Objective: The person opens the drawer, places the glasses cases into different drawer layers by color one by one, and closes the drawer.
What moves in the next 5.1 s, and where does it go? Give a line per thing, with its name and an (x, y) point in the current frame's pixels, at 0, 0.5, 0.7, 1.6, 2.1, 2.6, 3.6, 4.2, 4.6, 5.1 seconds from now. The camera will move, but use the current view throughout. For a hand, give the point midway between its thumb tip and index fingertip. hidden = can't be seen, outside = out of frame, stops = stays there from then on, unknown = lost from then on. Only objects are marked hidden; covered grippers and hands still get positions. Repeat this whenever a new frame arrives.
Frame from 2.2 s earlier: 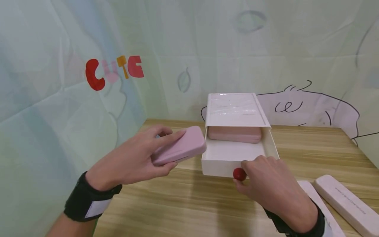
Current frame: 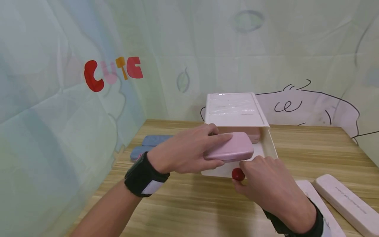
pink glasses case: (226, 147) (239, 145) (244, 144) (249, 142) (244, 147) (241, 151) (237, 147) stops
blue glasses case: (141, 153) (141, 153) (141, 153) (141, 153) (141, 153) (141, 153) (141, 153) (141, 153) (141, 153) (156, 154)
left hand: (219, 151) (230, 149) (235, 148) (241, 147) (237, 151) (235, 154) (206, 131) (162, 126) (155, 147) (150, 154)

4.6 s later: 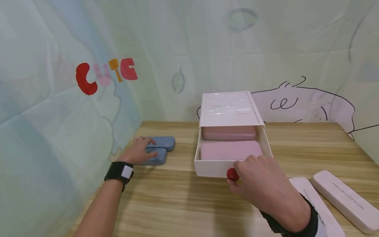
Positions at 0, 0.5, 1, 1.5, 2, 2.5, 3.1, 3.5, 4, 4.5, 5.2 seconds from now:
white drawer with red knob: (233, 167) (233, 167) (233, 167) (233, 167) (233, 165) (233, 164) (234, 162) (233, 159) (233, 156) (233, 151) (233, 145)
left hand: (151, 149) (147, 156) (146, 158) (146, 158) (146, 158) (180, 142) (195, 140) (196, 139) (196, 137) (195, 136) (195, 133)
right hand: (229, 179) (229, 179) (229, 178) (229, 178) (229, 175) (229, 174) (229, 172) (229, 169) (226, 165) (227, 159) (226, 153)

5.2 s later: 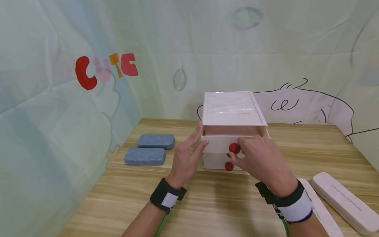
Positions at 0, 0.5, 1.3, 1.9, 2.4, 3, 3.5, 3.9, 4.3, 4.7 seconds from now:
white drawer with red knob: (235, 145) (235, 140) (234, 134) stops
left hand: (198, 132) (199, 129) (197, 127) (198, 142) (197, 141) (196, 142) (196, 142) (197, 142) (197, 144) (197, 147)
right hand: (228, 153) (227, 147) (227, 139) (222, 151) (222, 150) (223, 153) (223, 155) (225, 158) (226, 159) (225, 161)

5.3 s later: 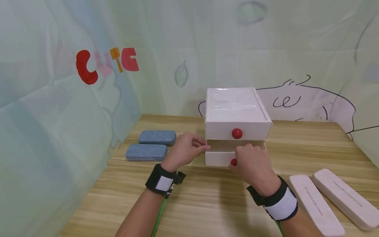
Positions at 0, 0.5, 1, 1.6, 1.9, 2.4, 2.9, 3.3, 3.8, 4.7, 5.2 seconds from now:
white drawer with red knob: (236, 159) (236, 164) (237, 169) (238, 174) (237, 176) (237, 179) stops
blue glasses case: (147, 152) (147, 152) (147, 152) (147, 152) (147, 152) (147, 152) (147, 152) (147, 152) (146, 152) (151, 156) (157, 151)
left hand: (202, 148) (203, 148) (203, 149) (203, 148) (202, 148) (202, 148) (184, 139) (162, 144) (155, 152) (152, 151) (158, 146)
right hand: (227, 161) (227, 165) (229, 173) (230, 177) (229, 177) (230, 182) (229, 183) (230, 183) (235, 187) stops

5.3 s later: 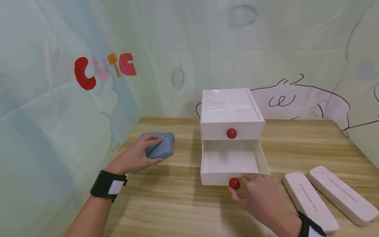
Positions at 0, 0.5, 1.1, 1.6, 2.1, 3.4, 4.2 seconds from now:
blue glasses case: (155, 153) (163, 150) (175, 150) (191, 152) (206, 153) (231, 151) (234, 157)
left hand: (157, 148) (164, 148) (177, 148) (192, 149) (207, 150) (231, 151) (236, 157)

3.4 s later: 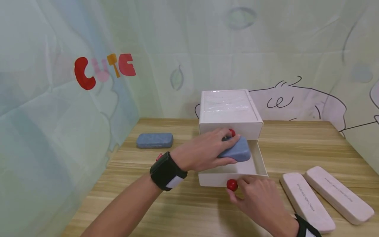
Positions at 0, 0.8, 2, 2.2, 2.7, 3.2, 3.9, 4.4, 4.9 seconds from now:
blue glasses case: (229, 151) (234, 156) (236, 161) (236, 162) (235, 164) (235, 164) (233, 163) (232, 158) (231, 154)
left hand: (230, 151) (235, 157) (237, 164) (236, 164) (237, 166) (234, 166) (224, 166) (221, 160) (218, 157)

